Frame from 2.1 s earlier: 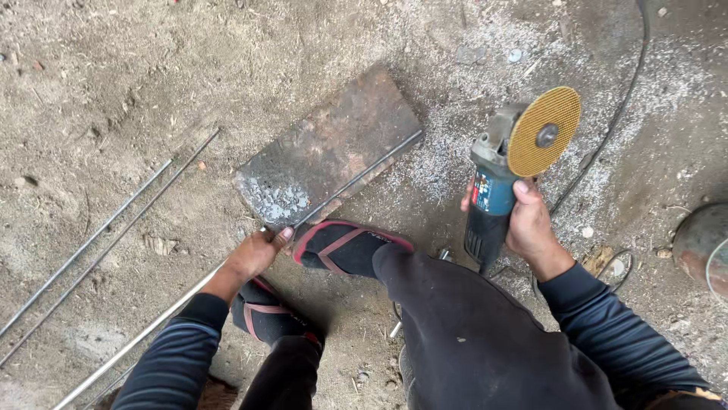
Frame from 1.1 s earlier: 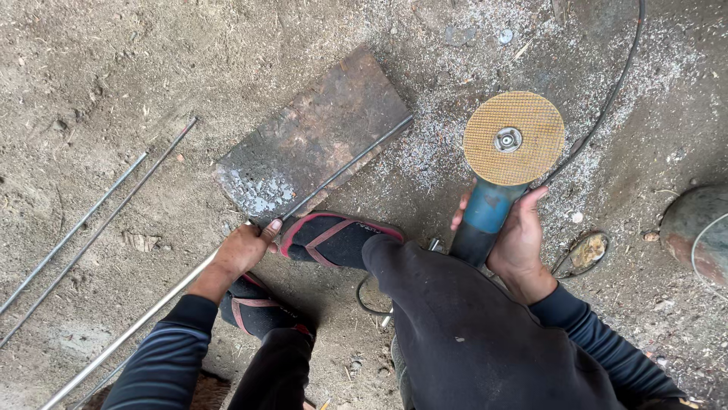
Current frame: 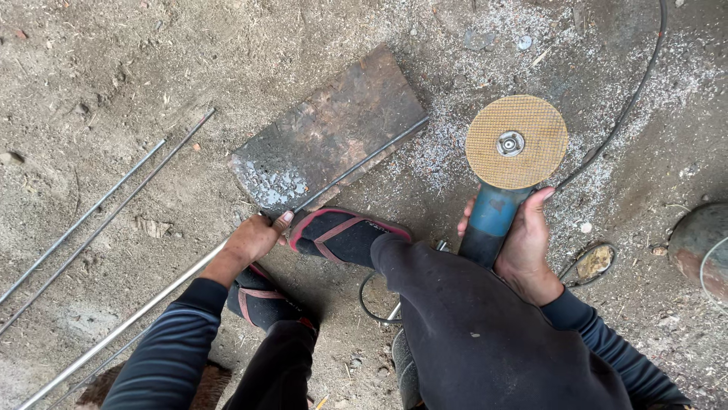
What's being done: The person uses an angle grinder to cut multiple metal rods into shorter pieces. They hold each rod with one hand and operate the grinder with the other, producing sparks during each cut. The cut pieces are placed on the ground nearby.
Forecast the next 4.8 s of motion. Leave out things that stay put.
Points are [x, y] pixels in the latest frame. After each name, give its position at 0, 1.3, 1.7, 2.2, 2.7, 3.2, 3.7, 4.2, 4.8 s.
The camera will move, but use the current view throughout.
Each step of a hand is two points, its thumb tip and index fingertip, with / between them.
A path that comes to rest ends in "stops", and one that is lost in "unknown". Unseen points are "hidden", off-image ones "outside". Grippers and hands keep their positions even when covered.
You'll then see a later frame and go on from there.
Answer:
angle grinder with yellow disc: [504, 180] [424, 176] [423, 178] [419, 178] [420, 174] [417, 166] stops
left hand: [291, 213]/[284, 245] [301, 200]/[294, 235] [303, 200]/[295, 233] [305, 199]/[293, 233] [306, 199]/[295, 234] [307, 199]/[292, 223] stops
right hand: [558, 188]/[481, 187] [438, 172]/[440, 171] [435, 173]/[433, 175] [432, 173]/[432, 177] [433, 170]/[435, 177] [427, 163]/[434, 160] [423, 157]/[427, 155] [425, 157]/[427, 159] [422, 154]/[429, 151]

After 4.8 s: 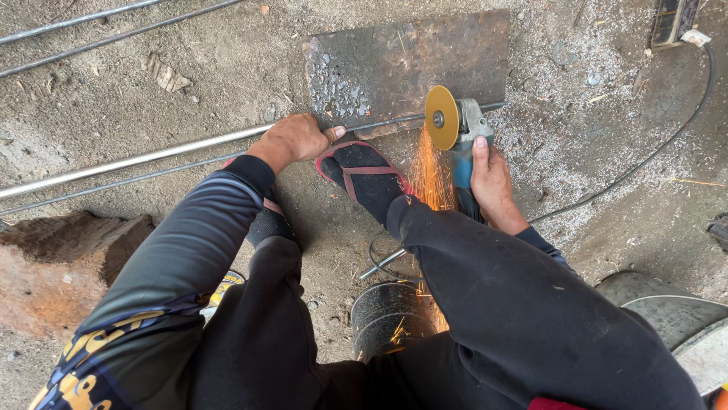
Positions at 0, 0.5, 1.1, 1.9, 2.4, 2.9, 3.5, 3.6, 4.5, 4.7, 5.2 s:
angle grinder with yellow disc: [462, 143] [463, 141] [463, 143] [463, 145] [510, 132] [550, 87] [546, 139] [546, 136] [541, 150] stops
long thin dark metal rod: [313, 137] [315, 134] [314, 136] [317, 135] [267, 140] [226, 151] [301, 125] [303, 127] [296, 132] [301, 132] [305, 132]
left hand: [345, 127]/[311, 141] [346, 126]/[310, 141] [346, 127]/[310, 142] [347, 126]/[311, 145] [298, 120]/[283, 135] [247, 148]/[228, 172] [328, 122]/[308, 147] [327, 124]/[304, 149] [316, 129]/[302, 158] [323, 129]/[309, 157] [327, 129]/[310, 159]
right hand: [482, 139]/[473, 142] [482, 138]/[474, 142] [482, 139]/[475, 145] [483, 142]/[470, 152] [554, 128]/[494, 128] [606, 85]/[530, 83] [593, 145]/[529, 136] [592, 145]/[527, 134] [587, 154]/[528, 147] [585, 151]/[528, 147] [588, 150]/[531, 142]

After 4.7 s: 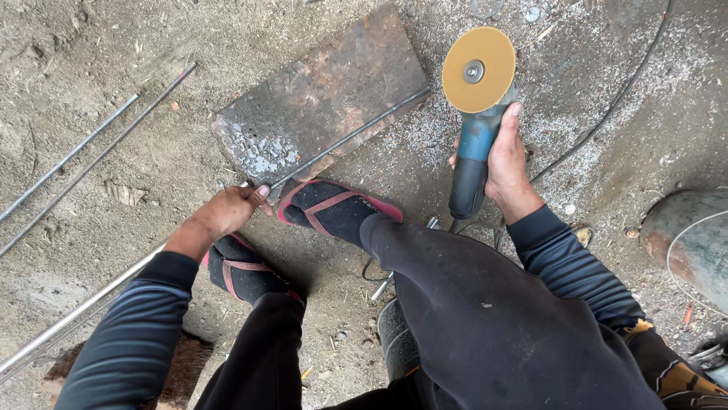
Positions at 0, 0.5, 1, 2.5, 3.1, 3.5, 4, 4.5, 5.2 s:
angle grinder with yellow disc: [479, 120] [479, 119] [451, 143] [408, 148] [406, 149] [421, 132] [444, 129] [430, 142] [471, 142]
long thin dark metal rod: [253, 198] [255, 197] [257, 197] [255, 200] [254, 199] [256, 190] [261, 195] [255, 206] [238, 208]
left hand: [268, 188]/[272, 215] [271, 187]/[273, 216] [275, 185]/[276, 211] [278, 183]/[275, 216] [277, 181]/[272, 217] [281, 183]/[281, 204] [283, 176]/[271, 189] [271, 188]/[266, 192] [256, 196]/[253, 197]
right hand: [523, 105]/[469, 119] [524, 104]/[470, 113] [472, 125]/[450, 134] [417, 141]/[424, 143] [415, 141]/[422, 140] [443, 124]/[429, 137] [472, 121]/[451, 133] [457, 129]/[434, 140] [506, 144]/[475, 152]

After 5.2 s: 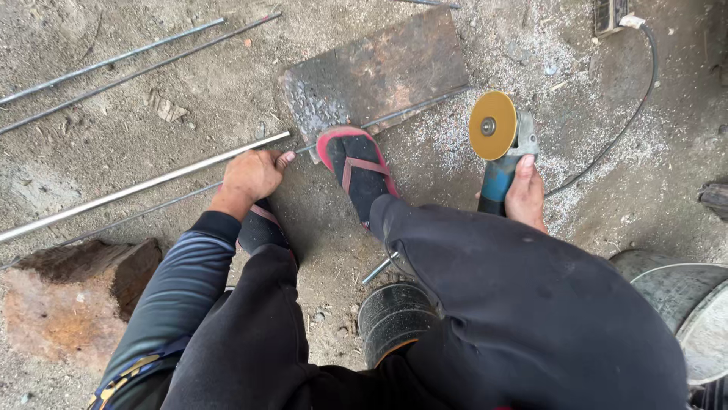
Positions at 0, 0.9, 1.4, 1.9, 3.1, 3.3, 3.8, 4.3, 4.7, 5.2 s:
angle grinder with yellow disc: [500, 154] [443, 161] [450, 159] [451, 165] [439, 155] stops
long thin dark metal rod: [271, 162] [289, 170] [295, 168] [289, 170] stops
left hand: [293, 154]/[284, 158] [311, 161]/[299, 167] [314, 159]/[305, 163] stops
right hand: [533, 158]/[499, 166] [456, 151]/[455, 157] [464, 145]/[461, 149] [467, 155]/[464, 152] [451, 142]/[451, 149] [451, 140]/[452, 152] [451, 140]/[450, 153] [451, 136]/[451, 144] [452, 135]/[453, 144] [454, 139]/[454, 151]

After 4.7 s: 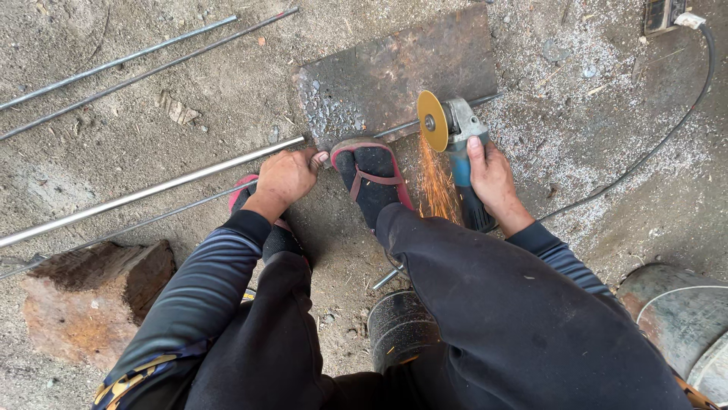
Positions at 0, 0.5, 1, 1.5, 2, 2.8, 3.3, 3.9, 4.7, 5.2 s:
angle grinder with yellow disc: [460, 153] [460, 156] [458, 157] [459, 156] [466, 156] [533, 91] [543, 150] [539, 150] [538, 156] [538, 159]
long thin dark metal rod: [296, 169] [296, 169] [296, 169] [295, 169] [295, 164] [231, 183] [277, 153] [281, 166] stops
left hand: [323, 156]/[316, 159] [324, 155]/[316, 158] [323, 155]/[317, 156] [323, 154]/[317, 158] [323, 153]/[316, 155] [257, 167]/[253, 166] [300, 147]/[287, 149] [301, 161]/[291, 170] [301, 160]/[290, 163] [302, 162]/[294, 181]
right hand: [473, 138]/[473, 145] [474, 142]/[473, 153] [472, 142]/[476, 149] [473, 143]/[474, 149] [494, 147]/[472, 151] [598, 72]/[537, 55] [590, 151]/[530, 134] [588, 153]/[526, 144] [588, 157]/[530, 147] [586, 158]/[530, 149]

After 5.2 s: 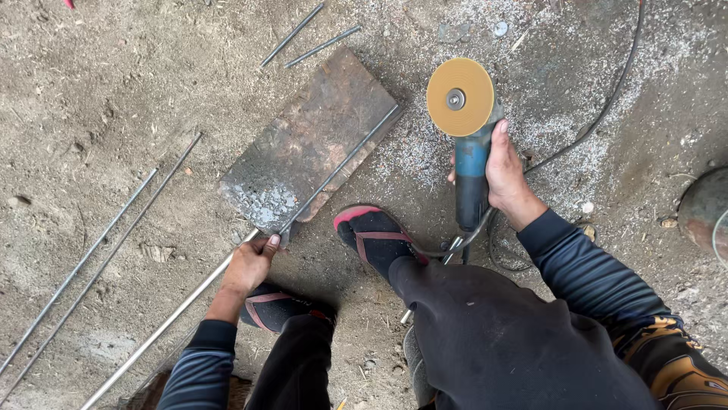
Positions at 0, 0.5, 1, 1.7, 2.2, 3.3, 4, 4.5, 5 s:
angle grinder with yellow disc: [469, 141] [466, 142] [466, 142] [426, 179] [421, 172] [407, 154] [407, 148] [409, 151] [410, 157]
long thin dark metal rod: [262, 253] [264, 253] [262, 252] [271, 237] [281, 241] [282, 237] stops
left hand: [277, 240]/[283, 256] [278, 241]/[282, 259] [277, 239]/[282, 253] [287, 222]/[285, 235] [296, 221]/[292, 236] [299, 217]/[300, 231] stops
right hand: [509, 120]/[461, 133] [507, 122]/[459, 137] [504, 121]/[459, 136] [435, 166]/[430, 162] [423, 163]/[428, 159] [408, 141]/[417, 135] [411, 135]/[417, 137] [413, 137]/[420, 138] [408, 141]/[414, 144]

